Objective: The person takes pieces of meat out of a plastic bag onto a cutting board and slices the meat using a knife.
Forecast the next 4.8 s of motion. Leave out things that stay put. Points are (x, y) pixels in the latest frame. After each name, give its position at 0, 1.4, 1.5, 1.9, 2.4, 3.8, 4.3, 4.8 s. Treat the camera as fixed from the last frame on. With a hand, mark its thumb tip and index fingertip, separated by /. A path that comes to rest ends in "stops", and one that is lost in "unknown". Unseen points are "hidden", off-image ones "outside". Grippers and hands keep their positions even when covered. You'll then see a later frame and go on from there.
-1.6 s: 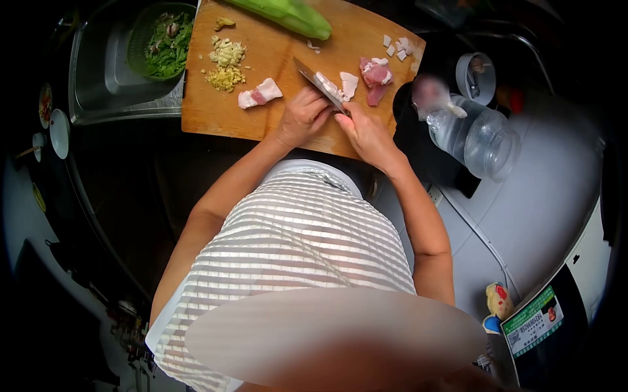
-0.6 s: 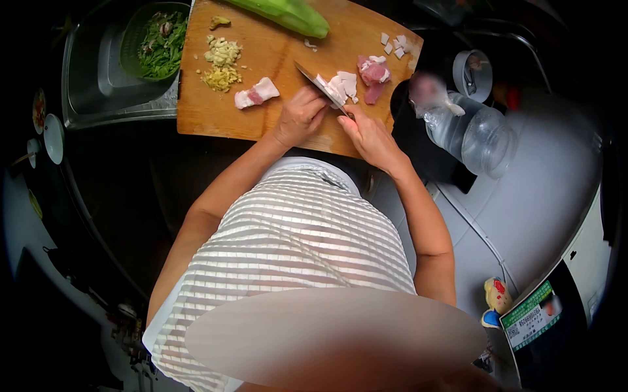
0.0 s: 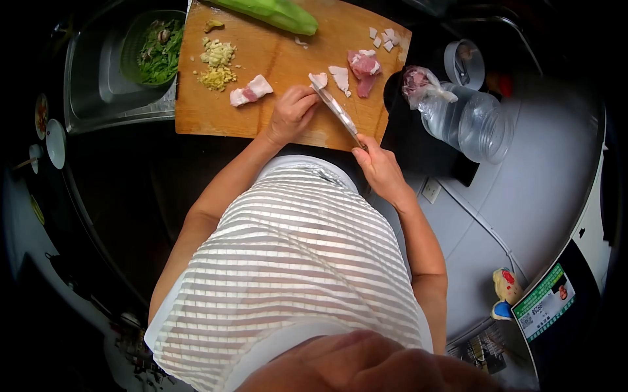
cleaver with wooden handle: (337, 113) (355, 102) (354, 102) (350, 97) (321, 92) (326, 89) (317, 102) (344, 101)
white pork fat piece: (318, 83) (324, 84) (325, 85) (318, 90) (317, 88) (316, 94) (311, 98) (330, 91)
right hand: (355, 150)/(360, 140) (370, 137)/(369, 128) (369, 138)/(368, 129) (362, 127)/(365, 118) (344, 123)/(349, 114) (346, 118)/(346, 118) (342, 129)/(345, 126) (353, 136)/(349, 136)

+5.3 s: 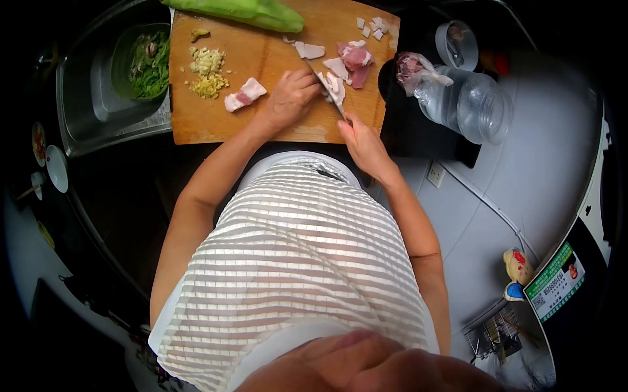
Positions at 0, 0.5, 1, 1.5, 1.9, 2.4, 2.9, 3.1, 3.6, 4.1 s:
cleaver with wooden handle: (325, 88) (329, 109) (318, 123) (301, 126) (339, 90) (361, 81) (328, 113) (316, 97) (315, 97) (324, 110)
white pork fat piece: (331, 88) (330, 106) (323, 99) (321, 86) (317, 106) (322, 102) (316, 94) (310, 85) (312, 89) (314, 102)
left hand: (314, 96)/(320, 89) (325, 142)/(333, 123) (312, 105)/(320, 89) (307, 78)/(313, 71) (313, 102)/(318, 92) (318, 101)/(328, 90) (305, 108)/(314, 98) stops
right hand: (341, 125)/(346, 118) (337, 145)/(350, 119) (328, 148)/(336, 120) (324, 153)/(330, 132) (356, 115)/(356, 128) (371, 113)/(363, 127) (343, 140)/(345, 132) (333, 129)/(337, 122) (336, 130)/(337, 128) (342, 138)/(342, 140)

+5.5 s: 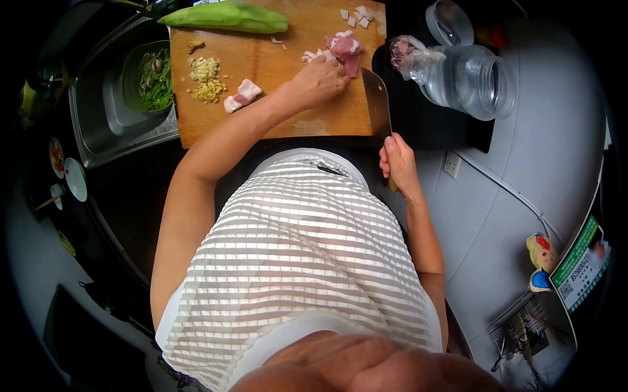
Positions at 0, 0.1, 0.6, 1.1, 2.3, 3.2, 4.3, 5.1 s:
cleaver with wooden handle: (378, 105) (373, 105) (318, 111) (335, 95) (315, 82) (329, 98) (333, 96) (329, 89)
flat pork fat slice: (313, 56) (313, 57) (290, 76) (318, 83) (313, 78) (298, 85) (306, 82) (306, 80)
left hand: (334, 84)/(341, 80) (332, 83)/(339, 78) (289, 74)/(286, 73) (301, 98)/(308, 86) (310, 95)/(317, 87) (299, 96)/(293, 82) (297, 96)/(305, 86) (303, 94)/(306, 85)
right hand: (386, 138)/(376, 140) (383, 137)/(374, 140) (345, 134)/(347, 149) (352, 123)/(353, 121) (336, 108)/(340, 106) (353, 123)/(355, 136) (352, 125)/(353, 124) (347, 121)/(349, 121)

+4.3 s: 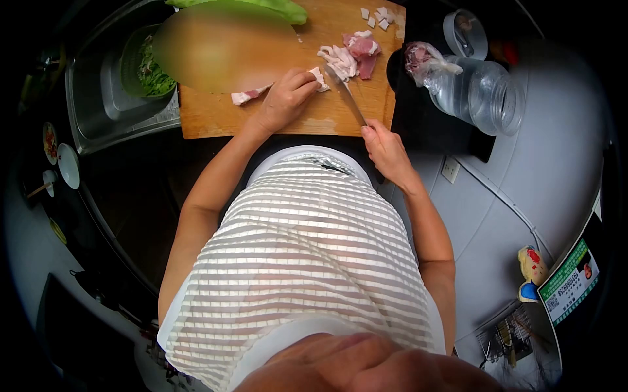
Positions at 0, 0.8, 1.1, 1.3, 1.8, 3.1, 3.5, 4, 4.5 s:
cleaver with wooden handle: (346, 97) (343, 89) (323, 83) (325, 86) (316, 80) (346, 99) (343, 117) (367, 116) (351, 121)
left hand: (309, 93)/(318, 84) (315, 91)/(319, 82) (314, 90)/(317, 83) (311, 89)/(315, 83) (309, 89)/(312, 83) (342, 115)/(343, 92) (342, 64)/(344, 60) (337, 63)/(339, 56) (336, 61)/(338, 50)
right hand: (364, 128)/(363, 127) (359, 124)/(359, 123) (343, 114)/(346, 112) (342, 114)/(346, 113) (338, 111)/(342, 112) (351, 124)/(366, 107) (360, 151)/(373, 139) (378, 155)/(384, 142) (370, 153)/(371, 144)

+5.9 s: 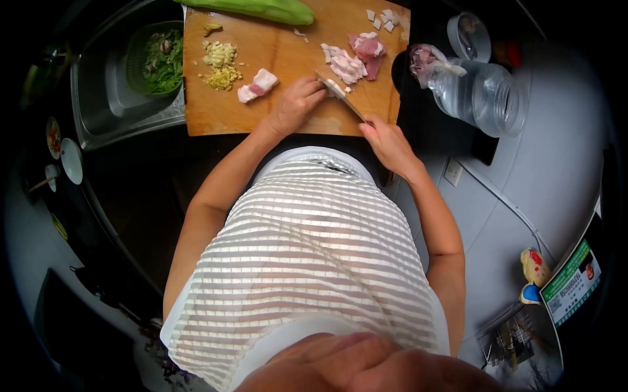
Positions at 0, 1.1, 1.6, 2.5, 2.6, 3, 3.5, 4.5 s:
cleaver with wooden handle: (341, 97) (322, 87) (328, 96) (357, 104) (352, 107) (355, 90) (340, 93) (310, 97)
streaky pork belly piece: (258, 87) (258, 87) (258, 87) (258, 87) (258, 87) (258, 87) (264, 85) (302, 88)
left hand: (316, 100)/(326, 90) (314, 98)/(322, 91) (312, 96)/(315, 90) (350, 91)/(349, 83) (350, 87)/(349, 81) (251, 71)/(246, 56) (267, 94)/(260, 82) (306, 102)/(305, 94)
right hand: (360, 125)/(363, 120) (346, 115)/(351, 113) (351, 120)/(355, 121) (362, 128)/(377, 115) (364, 135)/(376, 121) (371, 124)/(371, 119) (357, 129)/(349, 129) (327, 124)/(335, 118)

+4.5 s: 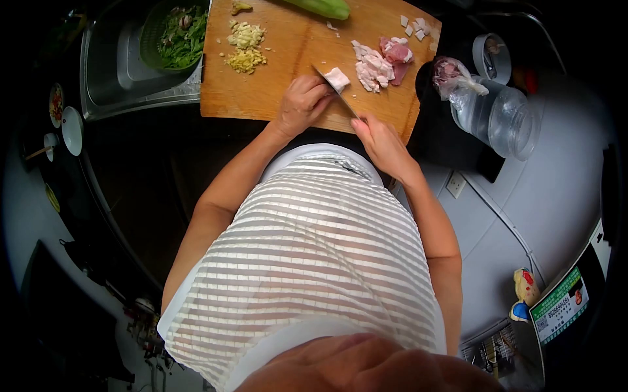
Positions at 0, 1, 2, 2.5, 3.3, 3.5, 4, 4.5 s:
cleaver with wooden handle: (337, 93) (344, 114) (346, 86) (356, 61) (415, 93) (414, 97) (364, 105) (359, 114)
streaky pork belly piece: (330, 83) (324, 89) (306, 79) (313, 96) (313, 97) (313, 97) (332, 95) (344, 91)
small pink lean pork chunk: hidden (330, 87) (336, 71) (340, 62) (365, 42) (370, 38) (366, 33) (366, 33)
left hand: (331, 97)/(331, 89) (319, 99)/(322, 89) (295, 81)/(302, 67) (317, 99)/(326, 86) (368, 38)/(370, 34) (368, 44)/(374, 33) (326, 101)/(330, 91) (334, 104)/(345, 95)
right hand: (352, 123)/(358, 118) (361, 147)/(368, 135) (361, 118)/(352, 119) (367, 104)/(368, 91) (411, 131)/(399, 134) (411, 133)/(400, 133) (376, 139)/(376, 134) (372, 150)/(378, 140)

